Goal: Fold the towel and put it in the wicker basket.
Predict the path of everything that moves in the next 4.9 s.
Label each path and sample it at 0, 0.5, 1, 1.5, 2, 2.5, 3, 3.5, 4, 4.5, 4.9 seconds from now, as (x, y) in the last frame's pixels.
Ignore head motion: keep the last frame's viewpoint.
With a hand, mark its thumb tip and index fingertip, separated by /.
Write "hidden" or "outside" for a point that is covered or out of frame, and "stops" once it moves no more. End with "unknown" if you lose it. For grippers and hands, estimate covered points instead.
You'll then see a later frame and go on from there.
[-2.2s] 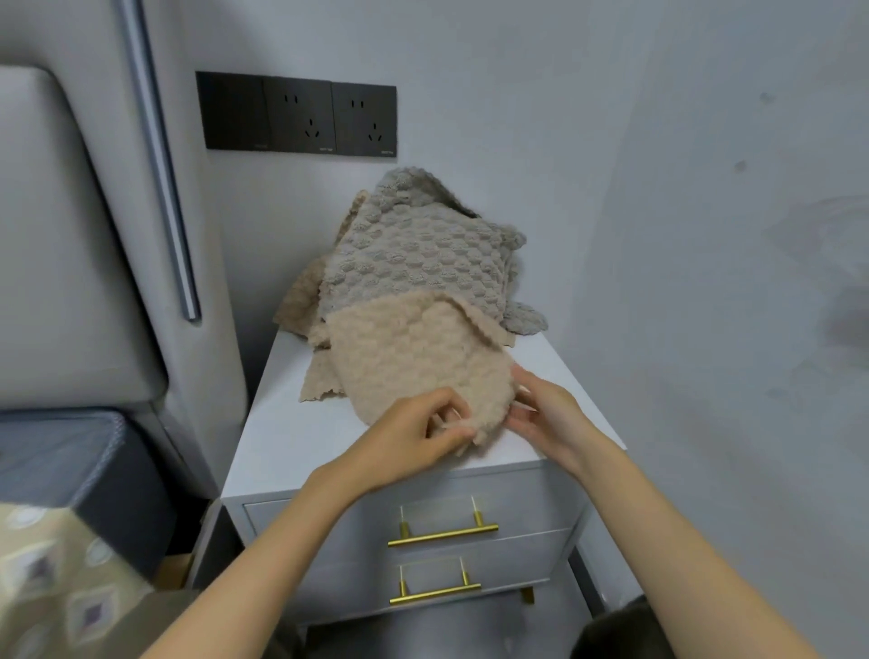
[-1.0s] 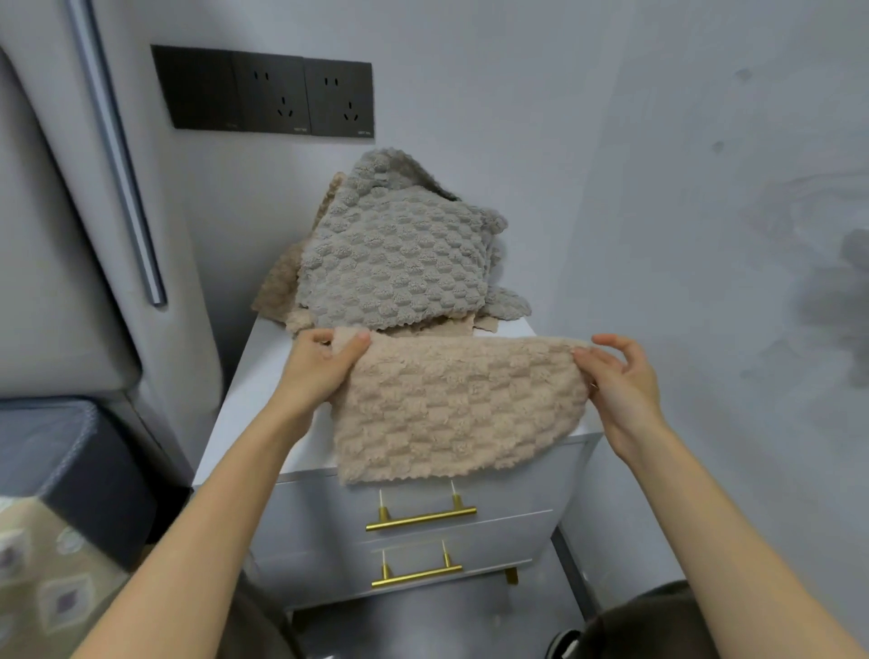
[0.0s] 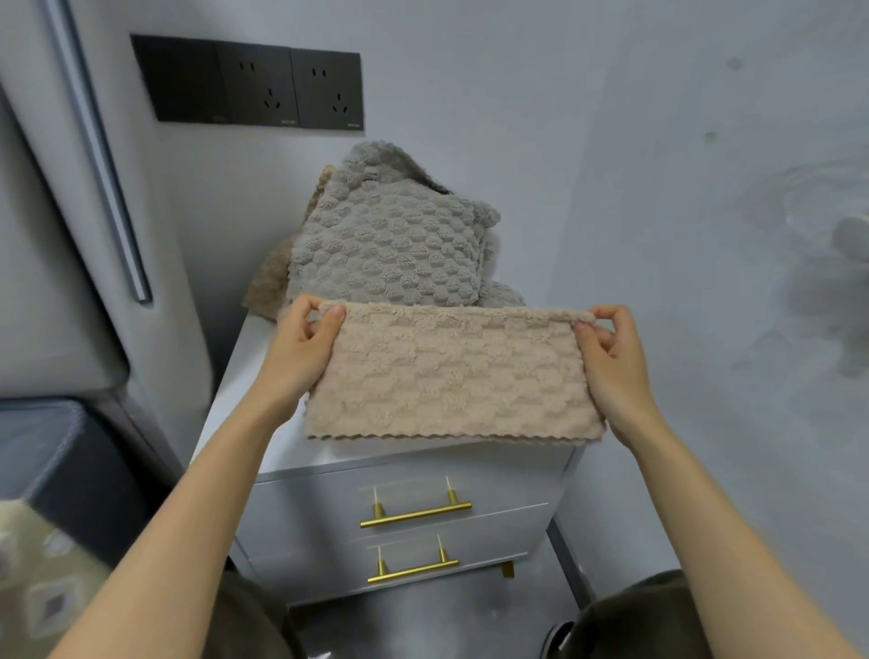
beige textured towel: (455, 372) (460, 391) (459, 390) (456, 390) (453, 391) (455, 390) (488, 377) (502, 372) (489, 364) (491, 364) (515, 370)
left hand: (342, 300)/(341, 316) (358, 334)/(349, 326) (366, 387)/(334, 404) (359, 380)/(345, 391) (353, 381)/(341, 395) (376, 364)/(349, 385) (428, 376)/(404, 374) (468, 400)/(474, 409) (417, 411)/(422, 378) (432, 394)/(452, 385) (472, 409)/(470, 418)
right hand: (582, 320)/(585, 319) (564, 360)/(567, 346) (569, 402)/(591, 433) (569, 389)/(582, 404) (572, 420)/(579, 421) (547, 401)/(567, 412) (585, 340)/(577, 308) (554, 320)/(541, 297) (489, 436)/(495, 414) (509, 434)/(508, 428) (564, 421)/(562, 417)

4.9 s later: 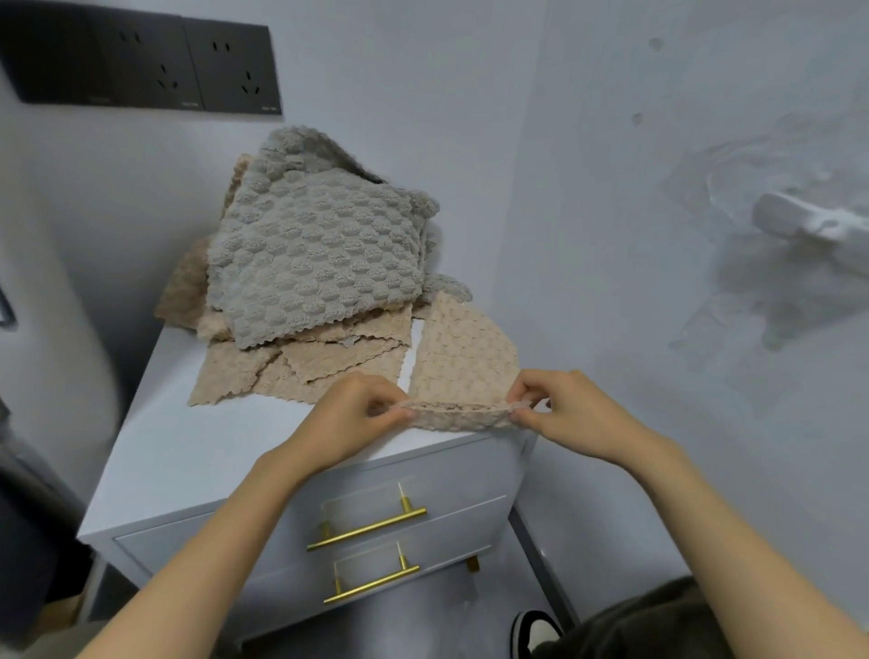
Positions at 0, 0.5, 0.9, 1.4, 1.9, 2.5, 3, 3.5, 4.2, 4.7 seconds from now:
left hand: (419, 412)/(418, 421) (435, 392)/(410, 415) (441, 417)/(468, 407) (429, 412)/(453, 394) (432, 383)/(430, 386) (440, 400)/(459, 388) (432, 399)/(449, 379) (427, 380)/(425, 385) (430, 406)/(445, 372) (425, 382)/(437, 377)
right hand: (514, 415)/(511, 412) (534, 412)/(532, 415) (527, 409)/(494, 402) (527, 419)/(501, 402) (524, 387)/(531, 397) (519, 409)/(493, 391) (529, 401)/(509, 383) (518, 385)/(522, 384) (499, 408)/(482, 379) (516, 389)/(501, 384)

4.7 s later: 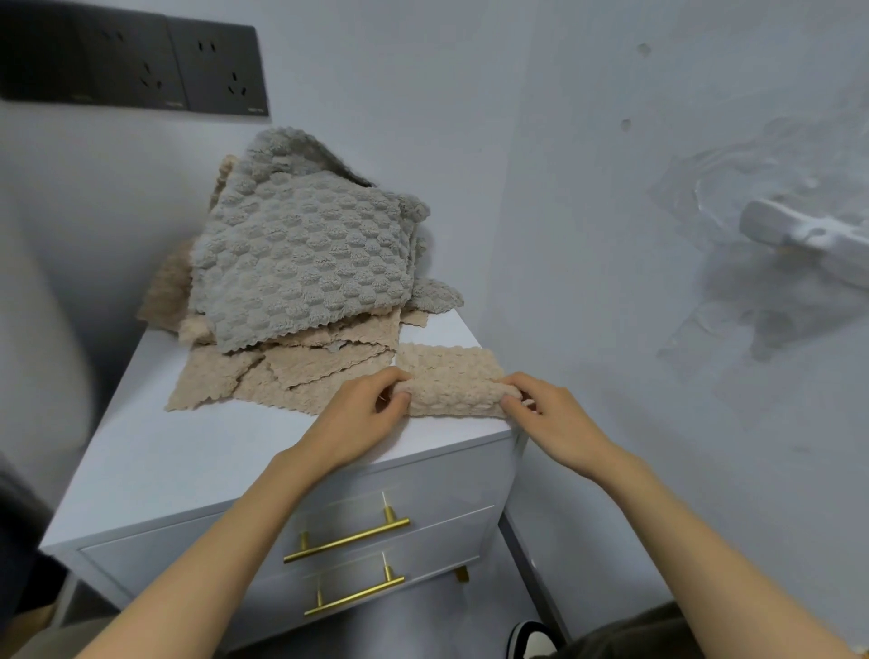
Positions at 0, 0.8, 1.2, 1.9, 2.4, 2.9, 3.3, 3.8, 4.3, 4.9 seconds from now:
beige textured towel: (454, 385) (451, 401) (443, 399) (447, 400) (443, 403) (466, 412) (567, 469) outside outside outside
left hand: (408, 389)/(421, 384) (405, 394)/(419, 389) (406, 423)/(420, 383) (401, 377)/(380, 404) (419, 387)/(386, 412) (420, 369)/(412, 384) (514, 377)/(494, 384) outside/(773, 527) outside outside
right hand: (502, 397)/(487, 392) (494, 393)/(483, 392) (490, 424)/(474, 390) (485, 380)/(504, 406) (487, 379)/(496, 388) (510, 406)/(524, 402) (588, 427)/(561, 459) outside/(796, 611) outside outside

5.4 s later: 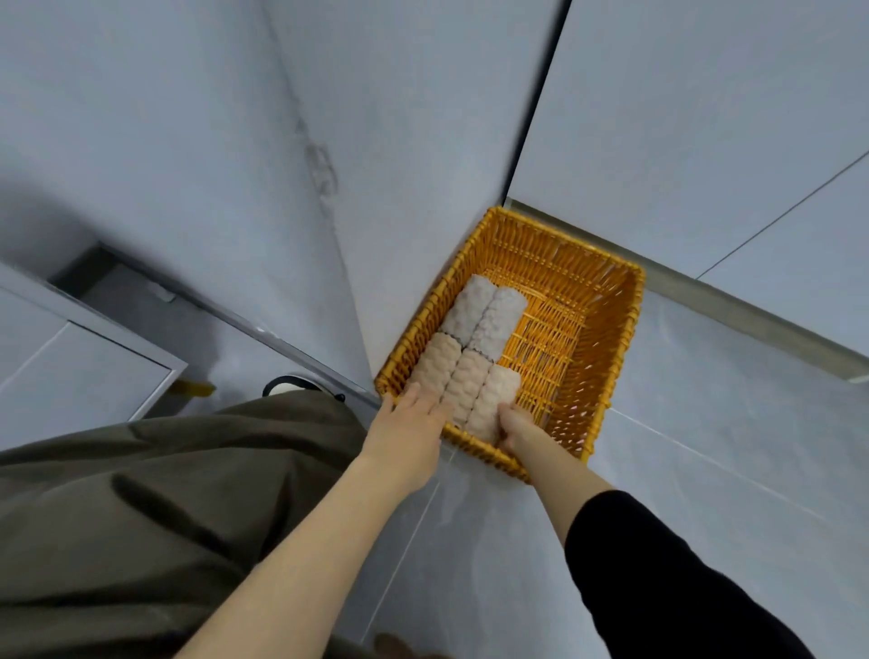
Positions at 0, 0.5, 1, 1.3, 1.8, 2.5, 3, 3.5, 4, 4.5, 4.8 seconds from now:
left hand: (436, 427)/(452, 387) (438, 425)/(454, 385) (439, 373)/(445, 359) (405, 320)/(417, 278) unknown
right hand: (499, 407)/(493, 408) (485, 427)/(496, 384) (499, 387)/(488, 372) (486, 362)/(458, 339) unknown

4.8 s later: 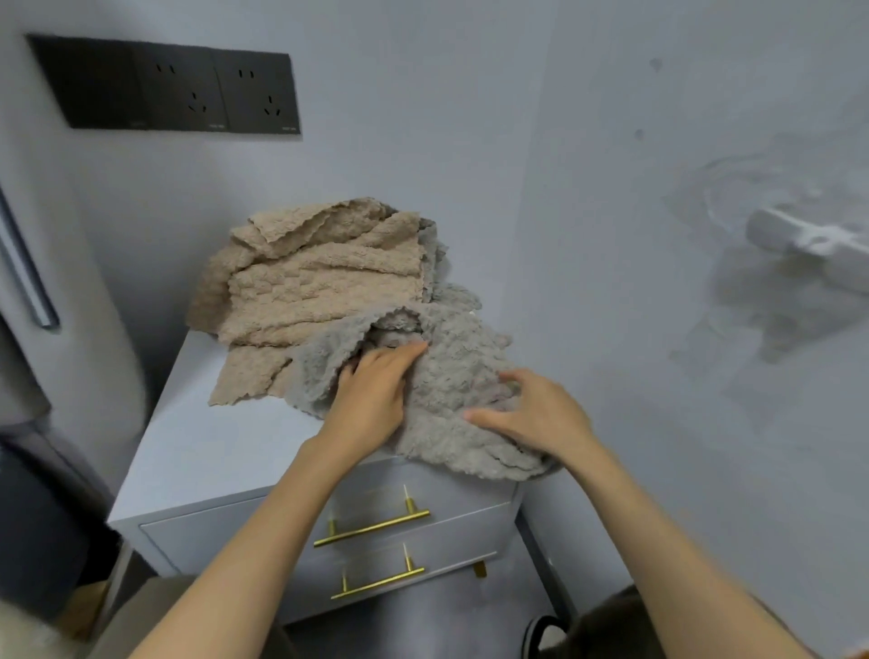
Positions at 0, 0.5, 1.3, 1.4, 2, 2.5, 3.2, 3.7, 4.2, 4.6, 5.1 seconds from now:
gray textured towel: (468, 401) (530, 391) (450, 373) (439, 369) (449, 383) (509, 400) (454, 427) (463, 399) (461, 399) (456, 398) (436, 399)
bunch of gray towels: (337, 353) (368, 346) (265, 319) (265, 327) (256, 346) stops
left hand: (397, 376)/(423, 335) (443, 402)/(450, 332) (243, 353)/(263, 306) (244, 361)/(248, 308) (352, 370)/(359, 290) (435, 374)/(417, 386) (407, 403)/(366, 397) (363, 372)/(360, 358) (345, 359)/(340, 353) (339, 339)/(331, 348) (342, 355)/(330, 352)
right hand: (459, 413)/(493, 379) (594, 371)/(596, 366) (489, 347)/(486, 343) (474, 348)/(471, 343) (465, 339)/(478, 328) (581, 338)/(587, 329) (524, 408)/(542, 342) (582, 349)/(610, 327) (575, 359)/(573, 364) (570, 323)/(573, 339) (533, 350)/(530, 338)

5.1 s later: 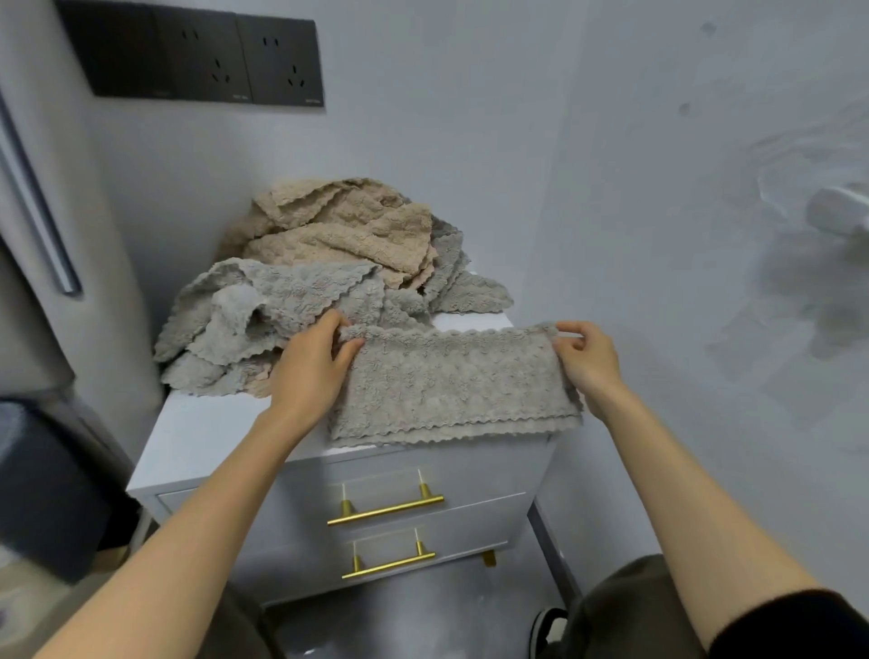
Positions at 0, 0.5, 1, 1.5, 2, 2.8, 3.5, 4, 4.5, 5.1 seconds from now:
gray textured towel: (455, 385) (463, 390) (463, 390) (463, 398) (460, 403) (477, 376) (475, 355) (480, 353) (494, 349) (495, 353)
left hand: (361, 336)/(349, 332) (391, 395)/(383, 362) (371, 412)/(374, 408) (365, 432)/(368, 435) (393, 382)/(399, 373) (431, 384)/(410, 386) (445, 394)/(439, 355) (445, 447)/(458, 394) (463, 398)/(453, 409) (455, 386)/(446, 383)
right hand: (557, 338)/(555, 326) (568, 378)/(575, 395) (576, 368)/(587, 382) (585, 399)/(591, 400) (566, 385)/(569, 401) (562, 301)/(559, 291) (499, 382)/(493, 363) (518, 447)/(502, 425) (546, 400)/(541, 405) (554, 402)/(553, 384)

